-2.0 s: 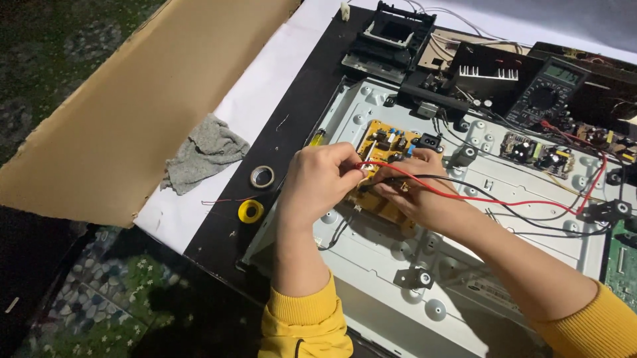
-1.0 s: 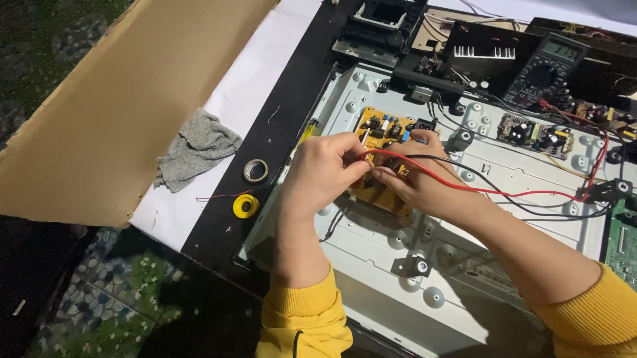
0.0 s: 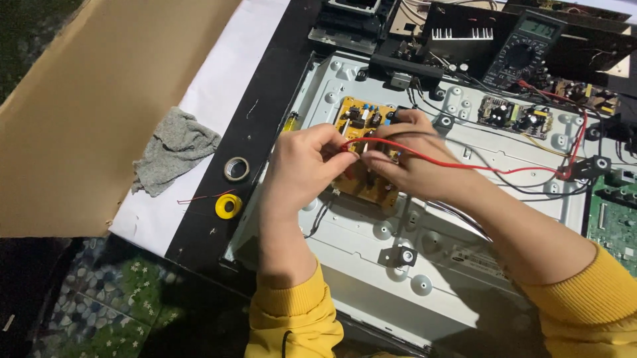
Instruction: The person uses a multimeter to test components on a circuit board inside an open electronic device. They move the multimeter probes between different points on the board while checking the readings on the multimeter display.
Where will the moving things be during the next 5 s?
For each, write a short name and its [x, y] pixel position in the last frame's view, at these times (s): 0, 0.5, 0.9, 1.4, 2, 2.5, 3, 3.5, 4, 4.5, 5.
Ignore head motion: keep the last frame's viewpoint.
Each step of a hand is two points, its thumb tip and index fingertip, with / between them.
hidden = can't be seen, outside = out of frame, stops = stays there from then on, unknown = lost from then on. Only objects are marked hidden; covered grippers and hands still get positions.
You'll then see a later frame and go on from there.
red multimeter probe: [344, 152] [358, 150] [356, 150] [354, 148] [351, 151] [352, 151] [354, 159] [355, 162] [355, 156] stops
black multimeter probe: [366, 149] [377, 143] [375, 148] [373, 148] [372, 149] [373, 151] [372, 152] [372, 153] [382, 142] [395, 161] [392, 171]
left hand: [349, 152]/[348, 151] [356, 153]/[360, 149] [353, 155]/[357, 150] [354, 152]/[357, 148] [354, 157]/[355, 152] [355, 158]/[355, 152] [356, 160]/[356, 154] [357, 160]/[356, 154] [357, 153]/[355, 149] [357, 157]/[355, 155] [359, 161]/[355, 155]
right hand: [359, 160]/[368, 152] [367, 150]/[370, 147] [369, 152]/[372, 150] [367, 154]/[373, 154] [367, 159]/[375, 156] [364, 163]/[372, 159] [365, 147]/[375, 155] [362, 151]/[370, 157] [375, 149]/[381, 150] [385, 173]/[387, 166] [384, 182]/[381, 178]

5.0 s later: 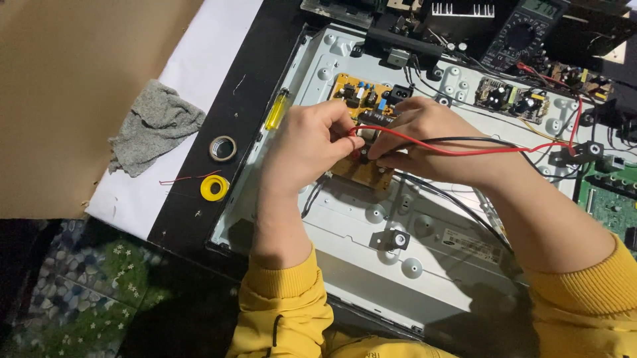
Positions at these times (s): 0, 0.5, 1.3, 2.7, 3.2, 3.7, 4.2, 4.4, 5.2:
red multimeter probe: [353, 135] [360, 135] [366, 139] [404, 143] [406, 141] [399, 137] [381, 137] stops
black multimeter probe: [388, 152] [391, 150] [391, 147] hidden hidden [533, 302] [446, 163] [410, 187] [397, 170]
left hand: [354, 140]/[351, 134] [365, 137]/[362, 134] [366, 139]/[367, 140] [412, 139]/[414, 140] [411, 139]/[414, 139] [409, 138]/[411, 134] [382, 141]/[374, 142] [377, 139]/[381, 139] [386, 135]/[384, 138]

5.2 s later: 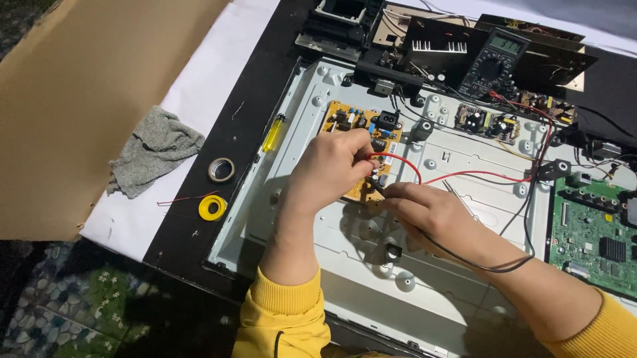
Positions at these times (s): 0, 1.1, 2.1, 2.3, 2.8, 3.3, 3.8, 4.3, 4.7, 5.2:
red multimeter probe: [366, 158] [377, 165] [382, 176] [381, 176] [379, 170] [384, 145] [368, 161] stops
black multimeter probe: [380, 189] [395, 192] [399, 199] [401, 199] [394, 196] [424, 184] [395, 191] [393, 191] [392, 191] [389, 187]
left hand: [369, 158]/[368, 161] [379, 164]/[377, 166] [386, 176]/[383, 178] [385, 174]/[381, 177] [381, 179]/[379, 170] [383, 154]/[386, 144] [363, 165]/[361, 164] [364, 161]/[361, 163] stops
right hand: [393, 207]/[384, 206] [403, 195]/[399, 199] [403, 205]/[397, 208] [402, 205]/[397, 210] [389, 206]/[382, 194] [420, 189]/[411, 183] [405, 195]/[395, 191] stops

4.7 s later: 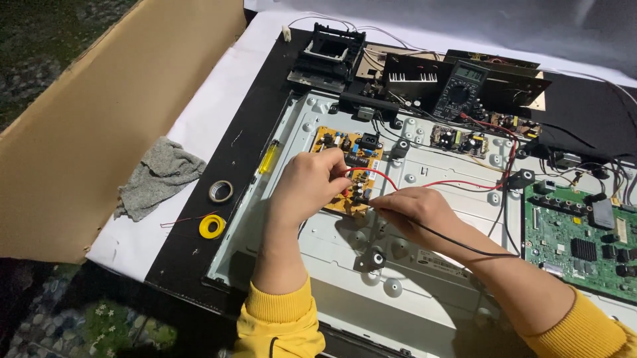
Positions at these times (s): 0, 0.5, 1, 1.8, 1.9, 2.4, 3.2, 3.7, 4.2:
black multimeter probe: [372, 204] [370, 200] [370, 202] [367, 205] [367, 205] [365, 207] [367, 218] [372, 217] [373, 220]
left hand: [344, 176]/[343, 178] [344, 175]/[344, 178] [345, 176]/[345, 178] [346, 178]/[343, 181] [345, 179]/[343, 181] [346, 179]/[344, 183] [353, 188]/[338, 184] [343, 191]/[333, 187] [348, 190]/[344, 182]
right hand: [382, 208]/[371, 205] [382, 206]/[371, 204] [381, 208]/[370, 205] [378, 213]/[369, 210] [379, 213]/[369, 211] [377, 216]/[369, 214] [375, 221]/[369, 215] [377, 224]/[368, 214] [378, 227]/[372, 222]

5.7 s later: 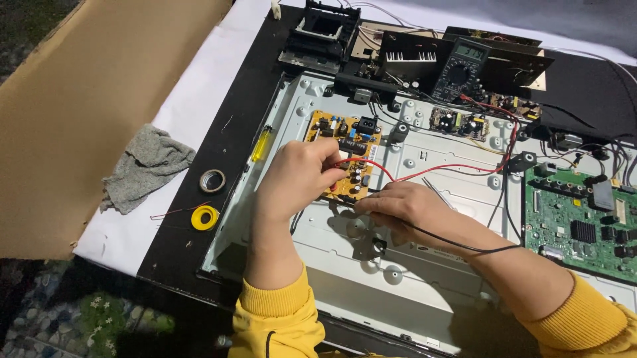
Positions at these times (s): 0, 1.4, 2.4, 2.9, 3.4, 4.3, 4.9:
red multimeter probe: [333, 172] [335, 162] [330, 166] [329, 165] [330, 164] [339, 163] [418, 173]
black multimeter probe: [355, 206] [358, 194] [353, 203] [351, 204] [352, 204] [369, 201] hidden
left hand: [340, 168]/[338, 168] [338, 161]/[335, 160] [337, 166]/[333, 163] [334, 162]/[330, 162] [335, 163]/[331, 160] [343, 161]/[342, 153] [413, 179]/[414, 170]
right hand: [372, 214]/[359, 207] [373, 208]/[359, 201] [366, 215]/[353, 209] [368, 215]/[352, 210] [368, 214]/[354, 209] [374, 209]/[366, 204] [390, 182]/[386, 154]

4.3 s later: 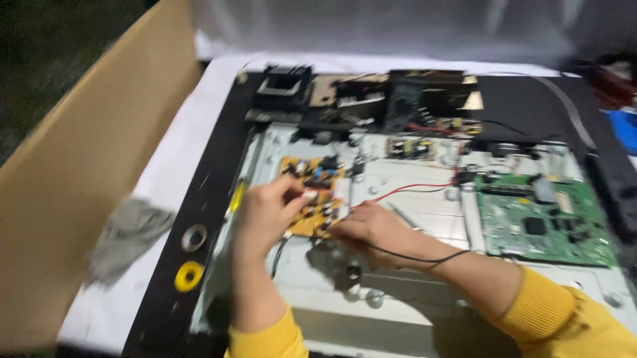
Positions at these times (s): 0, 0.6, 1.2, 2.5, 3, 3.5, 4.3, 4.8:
red multimeter probe: [302, 202] [369, 201] [383, 202] [360, 213] [363, 202] [332, 170] [238, 218] [338, 238]
black multimeter probe: [333, 233] hidden hidden hidden [357, 210] [359, 195] [351, 211] [357, 195]
left hand: [305, 199]/[303, 193] [366, 207]/[365, 199] [378, 203]/[374, 204] [362, 233]/[356, 176] [339, 205]/[358, 186] [326, 177]/[337, 167] [228, 220]/[239, 213] [340, 244]/[339, 238]
right hand: [339, 239]/[332, 235] [350, 212]/[342, 188] [345, 218]/[340, 212] [351, 223]/[339, 218] [355, 209]/[349, 203] [370, 181]/[359, 182] [350, 211]/[340, 208] [360, 194]/[349, 162]

